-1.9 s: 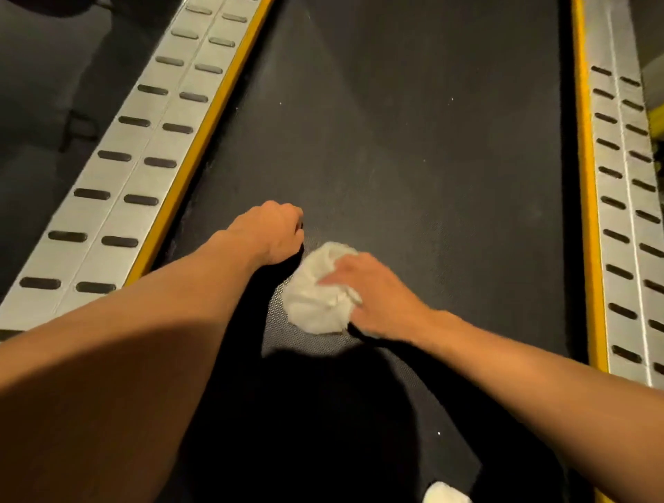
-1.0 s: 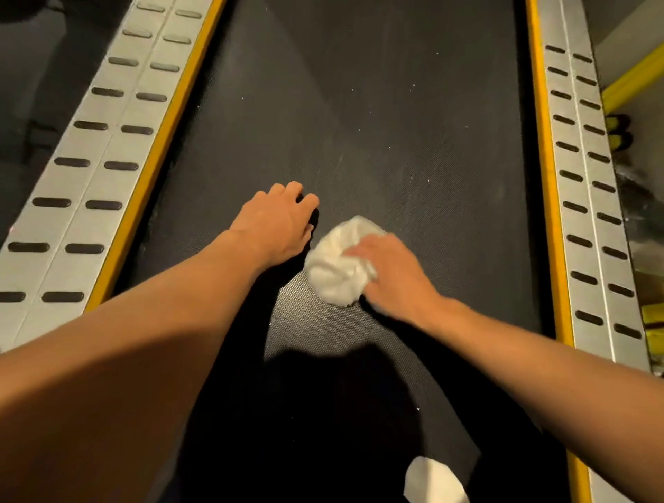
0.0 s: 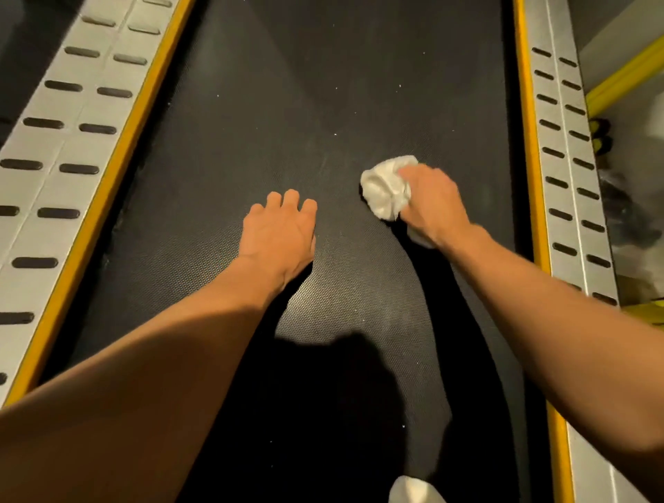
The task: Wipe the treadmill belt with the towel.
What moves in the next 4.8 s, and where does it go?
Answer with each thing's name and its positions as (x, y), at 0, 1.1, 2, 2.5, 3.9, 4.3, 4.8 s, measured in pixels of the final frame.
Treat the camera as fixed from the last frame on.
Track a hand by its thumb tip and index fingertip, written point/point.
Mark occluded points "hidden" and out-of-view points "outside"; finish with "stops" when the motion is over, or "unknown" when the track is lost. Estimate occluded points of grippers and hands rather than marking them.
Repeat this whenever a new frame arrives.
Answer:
white towel: (393, 192) (377, 292) (458, 244) (437, 257) (303, 215) (270, 206) (243, 189)
left hand: (313, 226)/(303, 207) (363, 239)/(362, 218) (357, 275)/(359, 232) (348, 279)/(351, 235) (229, 236)/(254, 215) (215, 242)/(231, 218) (169, 210)/(183, 203)
right hand: (401, 196)/(398, 189) (378, 298)/(367, 281) (471, 264)/(466, 228) (437, 266)/(430, 259) (312, 230)/(296, 219) (282, 213)/(265, 205) (243, 190)/(231, 182)

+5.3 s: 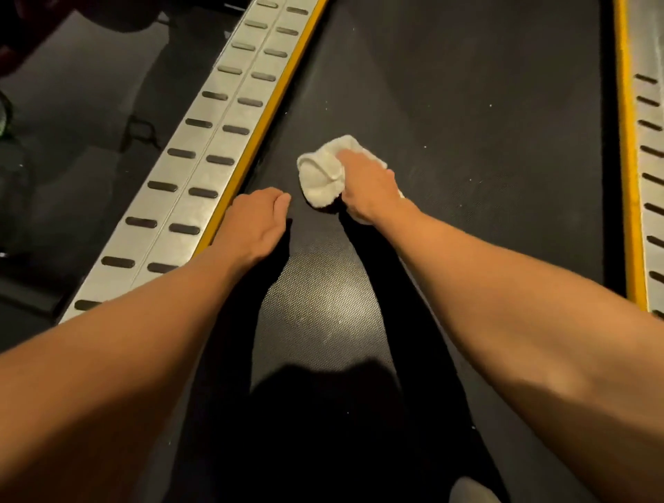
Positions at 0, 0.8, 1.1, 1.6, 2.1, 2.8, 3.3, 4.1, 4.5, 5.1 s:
white towel: (332, 172) (294, 263) (303, 237) (396, 239) (382, 286) (355, 402) (364, 297) (302, 322) (403, 334) (428, 423)
left hand: (283, 189)/(279, 211) (276, 188)/(274, 201) (286, 194)/(280, 203) (321, 253)/(313, 248) (329, 316)/(324, 273) (319, 347)/(325, 272) (321, 345)/(323, 269) (246, 305)/(263, 295) (316, 310)/(325, 291) (379, 340)/(361, 323)
right hand: (346, 184)/(339, 167) (313, 271)/(279, 257) (312, 259)/(295, 244) (408, 252)/(401, 240) (406, 304)/(385, 287) (374, 421)/(355, 384) (369, 318)/(347, 279) (308, 337)/(286, 322) (416, 358)/(396, 332) (443, 443)/(424, 412)

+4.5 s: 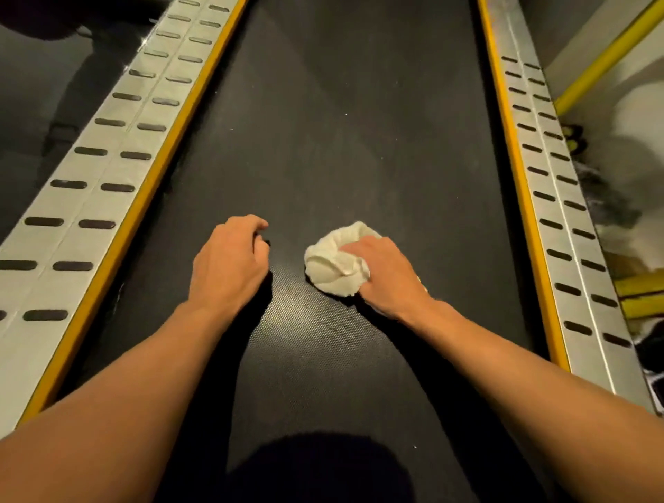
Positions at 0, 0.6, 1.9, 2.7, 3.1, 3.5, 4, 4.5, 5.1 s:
white towel: (343, 260) (374, 330) (450, 279) (438, 358) (441, 375) (468, 342) (442, 364) (483, 361) (442, 317)
left hand: (257, 237)/(264, 224) (322, 267)/(304, 257) (328, 270)/(340, 238) (361, 294)/(356, 268) (364, 328)/(353, 298) (326, 381)/(340, 311) (326, 386)/(339, 315) (331, 405)/(339, 324) (281, 395)/(249, 330)
right hand: (358, 280)/(337, 260) (390, 346)/(369, 320) (455, 271)/(439, 266) (438, 387)/(423, 349) (428, 390)/(416, 365) (458, 349)/(456, 325) (448, 365)/(439, 342) (472, 366)/(486, 344) (454, 311)/(442, 301)

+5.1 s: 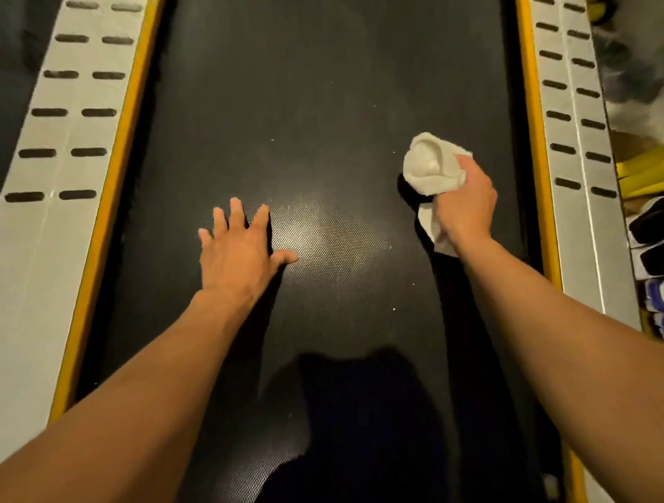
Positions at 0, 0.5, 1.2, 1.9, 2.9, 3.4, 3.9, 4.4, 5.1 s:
white towel: (436, 174) (418, 137) (327, 133) (275, 241) (200, 232) (186, 238) (223, 274) (184, 348) (166, 287)
left hand: (294, 253)/(259, 202) (296, 246)/(264, 196) (294, 248)/(262, 199) (217, 268)/(222, 222) (237, 291)/(213, 252) (239, 290)/(221, 269) (142, 324)/(160, 308) (126, 321)/(152, 303) (136, 332)/(155, 323)
right hand: (447, 165)/(436, 160) (426, 122)/(417, 121) (328, 133)/(316, 122) (286, 240)/(264, 215) (204, 227)/(188, 225) (185, 237)/(171, 228) (222, 279)/(218, 265) (188, 354)/(166, 331) (168, 305)/(155, 287)

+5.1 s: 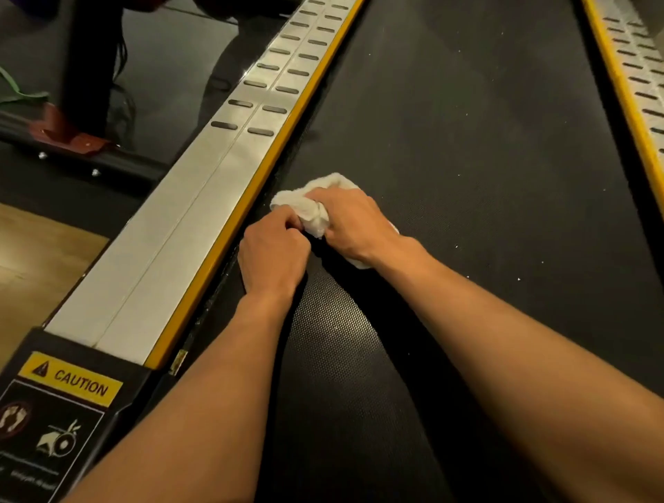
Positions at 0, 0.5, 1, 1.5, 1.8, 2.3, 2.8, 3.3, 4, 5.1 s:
white towel: (314, 206) (313, 225) (398, 261) (432, 292) (488, 259) (503, 287) (541, 319) (520, 332) (587, 366) (613, 422)
left hand: (285, 231)/(301, 229) (268, 192)/(285, 202) (346, 216)/(348, 205) (363, 237)/(366, 222) (365, 238)/(367, 224) (375, 241)/(368, 226) (419, 252)/(419, 229) (436, 277)/(440, 252) (443, 284)/(445, 261) (409, 392)/(412, 351)
right hand: (313, 220)/(302, 207) (315, 233)/(299, 222) (415, 274)/(390, 240) (448, 302)/(425, 265) (487, 277)/(473, 251) (502, 313)/(490, 275) (537, 335)/(533, 305) (516, 357)/(514, 317) (590, 371)/(590, 339) (614, 432)/(614, 404)

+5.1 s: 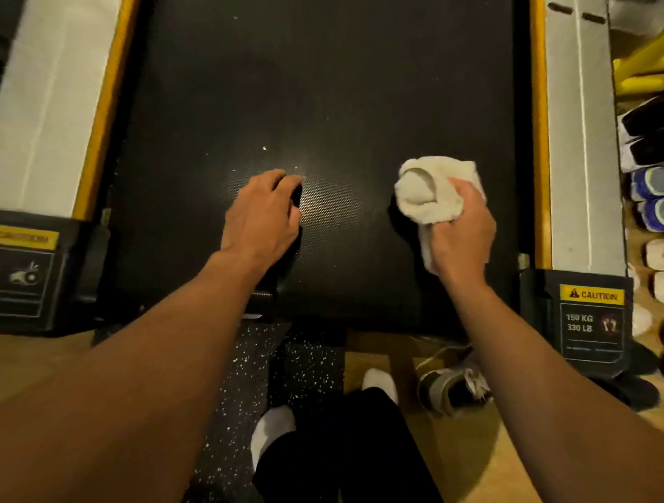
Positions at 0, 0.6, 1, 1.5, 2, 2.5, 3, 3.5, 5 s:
white towel: (436, 195) (328, 181) (275, 187) (203, 268) (167, 286) (180, 249) (256, 256) (431, 233) (137, 302)
left hand: (293, 202)/(297, 174) (219, 179)/(227, 163) (206, 171)/(211, 200) (130, 183)/(145, 216) (117, 185)/(132, 192) (128, 204)/(122, 203) (229, 230)/(228, 207) (303, 237)/(300, 215) (133, 141)/(152, 148)
right hand: (434, 200)/(440, 184) (328, 208)/(318, 177) (283, 187)/(274, 171) (218, 275)/(183, 248) (171, 314)/(143, 294) (171, 294)/(156, 278) (235, 309)/(226, 285) (403, 260)/(432, 218) (163, 323)/(128, 286)

